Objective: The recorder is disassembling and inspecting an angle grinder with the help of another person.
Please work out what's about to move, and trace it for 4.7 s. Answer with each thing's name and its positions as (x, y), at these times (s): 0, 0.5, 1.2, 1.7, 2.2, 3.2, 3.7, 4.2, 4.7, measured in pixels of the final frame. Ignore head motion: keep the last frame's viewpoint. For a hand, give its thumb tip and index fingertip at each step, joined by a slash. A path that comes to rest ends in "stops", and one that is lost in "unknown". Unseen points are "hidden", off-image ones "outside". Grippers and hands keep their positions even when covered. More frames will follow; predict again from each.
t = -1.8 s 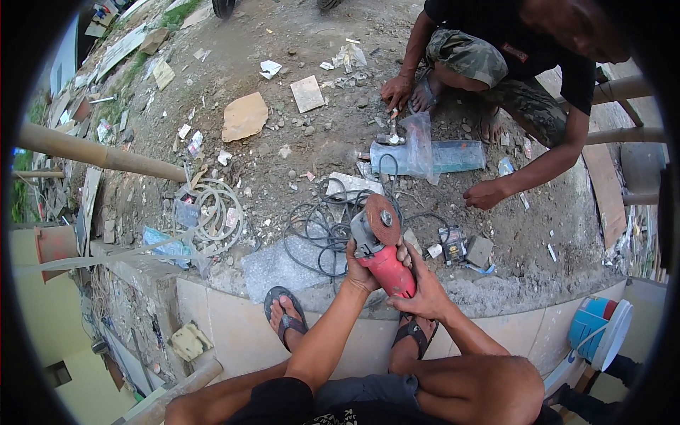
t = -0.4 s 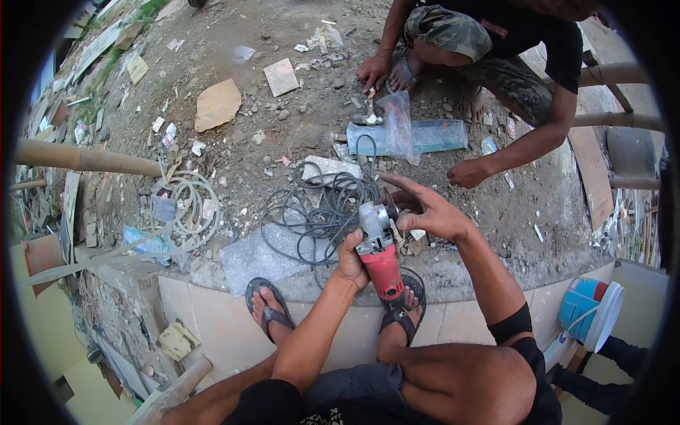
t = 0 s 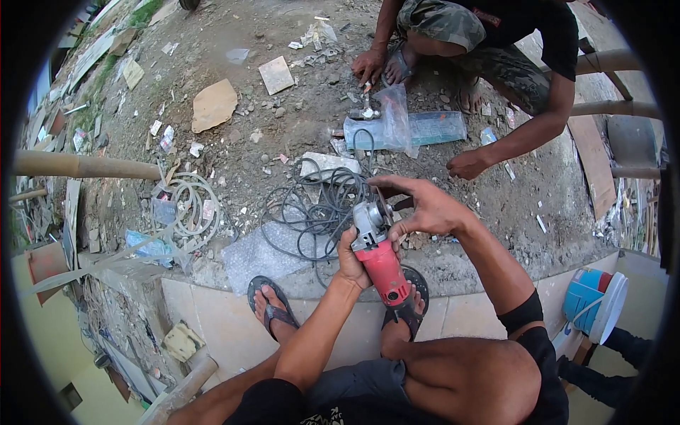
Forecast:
red angle grinder: (379, 258) (367, 257) (373, 217) (373, 210) (365, 194) (344, 172) (350, 169) (360, 165) (365, 169)
reddish-brown sanding disc: (382, 208) (367, 207) (361, 173) (371, 170) (355, 162) (340, 144) (346, 142) (355, 135) (357, 137)
large white stone fragment: (329, 167) (329, 167) (329, 167) (329, 167) (329, 167) (329, 167) (329, 167) (316, 164) (303, 160)
left hand: (349, 227)/(389, 224) (327, 231)/(373, 225) (335, 199)/(367, 188) (346, 191)/(345, 188) (385, 193)/(341, 188) (362, 174)/(324, 169) (361, 172)/(326, 162) (344, 205)/(332, 172) (325, 183)/(320, 162)
right hand: (392, 242)/(372, 182) (374, 242)/(363, 184) (395, 260)/(398, 215) (389, 255)/(398, 218) (391, 241)/(398, 205) (365, 212)/(374, 183) (368, 205)/(374, 178) (375, 195)/(381, 171) (378, 199)/(383, 172)

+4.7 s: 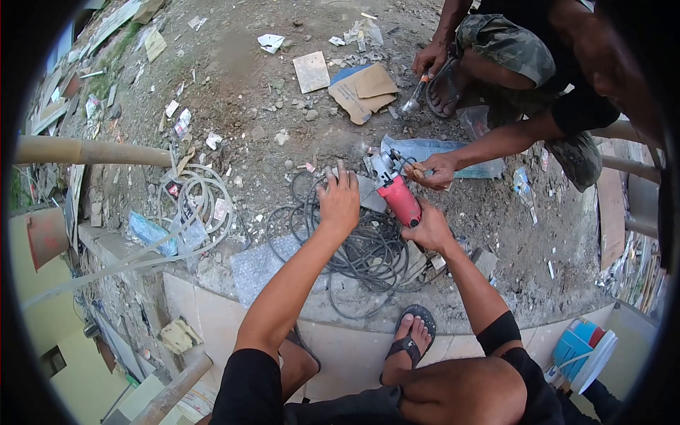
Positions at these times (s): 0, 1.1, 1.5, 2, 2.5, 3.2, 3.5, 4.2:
red angle grinder: (396, 195) (373, 160) (354, 168) (364, 169) (363, 157) (359, 163) (362, 164) (368, 158)
reddish-brown sanding disc: (394, 159) (364, 127) (351, 139) (361, 144) (358, 138) hidden hidden (364, 133)
large white stone fragment: (334, 176) (293, 195) stops
small white stone fragment: (369, 193) (315, 198) (322, 200) stops
left hand: (352, 202)/(350, 179) (354, 185)/(336, 167) (361, 161)/(331, 159) (368, 161)/(336, 161) (372, 154)/(341, 155) (375, 155)/(340, 155) (381, 153)/(345, 152) (378, 153)/(349, 149)
right hand: (405, 230)/(414, 201) (388, 189)/(395, 169) (372, 195)/(381, 176) (388, 194)/(401, 181) (391, 197)/(393, 168) (343, 126)/(346, 128) (346, 123)/(348, 123) (383, 192)/(394, 175)

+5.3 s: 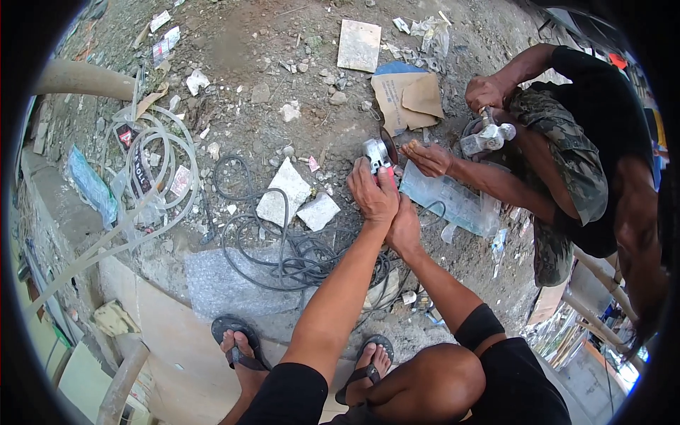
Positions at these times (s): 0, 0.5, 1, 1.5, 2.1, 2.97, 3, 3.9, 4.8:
left hand: (386, 167)/(367, 157) (385, 169)/(367, 158) (383, 168)/(365, 158) (382, 169)/(365, 159) (382, 168)/(365, 158) (380, 168)/(363, 158) (380, 168)/(363, 158) (380, 167)/(364, 157) (372, 164)/(354, 154)

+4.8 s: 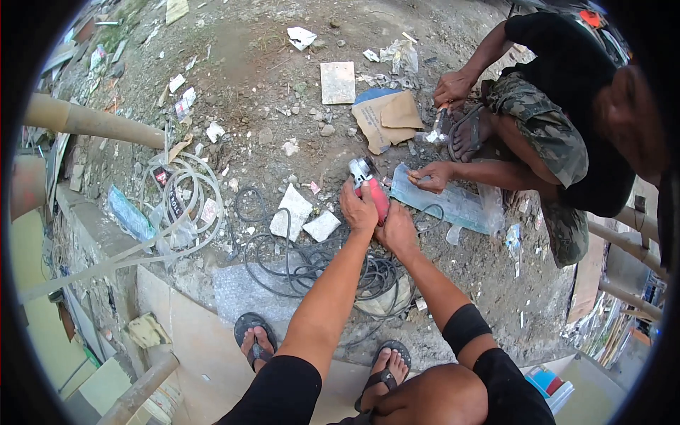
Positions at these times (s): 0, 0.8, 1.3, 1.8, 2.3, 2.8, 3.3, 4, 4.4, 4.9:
red angle grinder: (372, 191) (371, 258) (391, 326) (399, 341) (395, 342) (395, 343) (391, 348) (383, 325) (404, 307) (411, 323)
reddish-brown sanding disc: (373, 168) (362, 209) (393, 279) (409, 297) (403, 295) (403, 295) (404, 314) (447, 303) stops
metal lock nut: hidden (363, 207) (393, 279) (423, 324) (419, 326) (423, 330) hidden hidden hidden hidden
metal backing flange: hidden hidden hidden hidden hidden hidden hidden (383, 283) (407, 274) (444, 302)
left hand: (366, 182)/(351, 177) (328, 245)/(368, 227) (356, 298)/(397, 269) (378, 313)/(415, 276) (372, 308)/(410, 276) (373, 305)/(410, 280) (360, 304)/(414, 315) (358, 287)/(401, 302) (384, 291)/(412, 288) (406, 301)/(417, 283)
right hand: (378, 222)/(391, 207) (377, 287)/(402, 261) (423, 321)/(441, 303) (429, 333)/(436, 315) (424, 335)/(428, 317) (423, 337)/(425, 325) (433, 324)/(427, 322) (435, 325)/(433, 320) (391, 339)/(405, 317) (434, 315)/(449, 296)

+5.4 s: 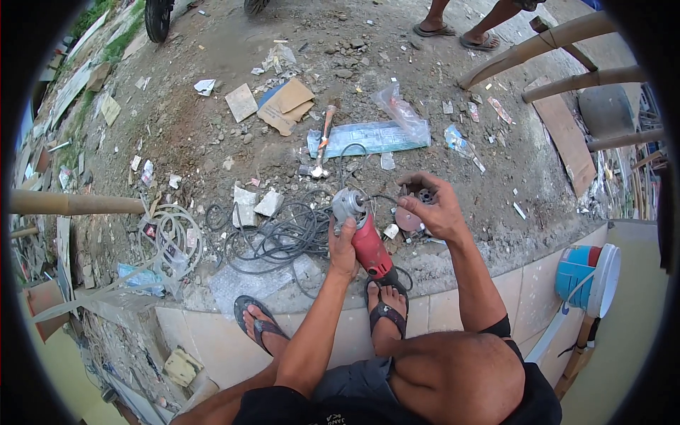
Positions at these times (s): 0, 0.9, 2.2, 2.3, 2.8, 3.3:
red angle grinder: (367, 242) (381, 241) (304, 245) (298, 255) (326, 267) (280, 285)
reddish-brown sanding disc: (409, 218) (409, 218) (409, 218) (412, 216) (359, 231) (285, 257)
metal lock nut: (425, 197) (432, 216) hidden hidden hidden hidden
metal backing flange: (406, 191) (405, 210) (425, 195) hidden hidden hidden
tangled black power cord: (289, 234) (289, 234) (289, 234) (289, 234) (289, 234) (305, 226)
left hand: (350, 218)/(353, 205) (380, 232)/(370, 206) (283, 226)/(303, 218) (271, 237)/(297, 229) (299, 260)/(323, 235) (247, 284)/(272, 255)
right hand: (401, 202)/(400, 186) (403, 225)/(405, 203) (426, 193)/(422, 191) (419, 208)/(422, 207) (362, 218)/(370, 223) (338, 221)/(336, 211)

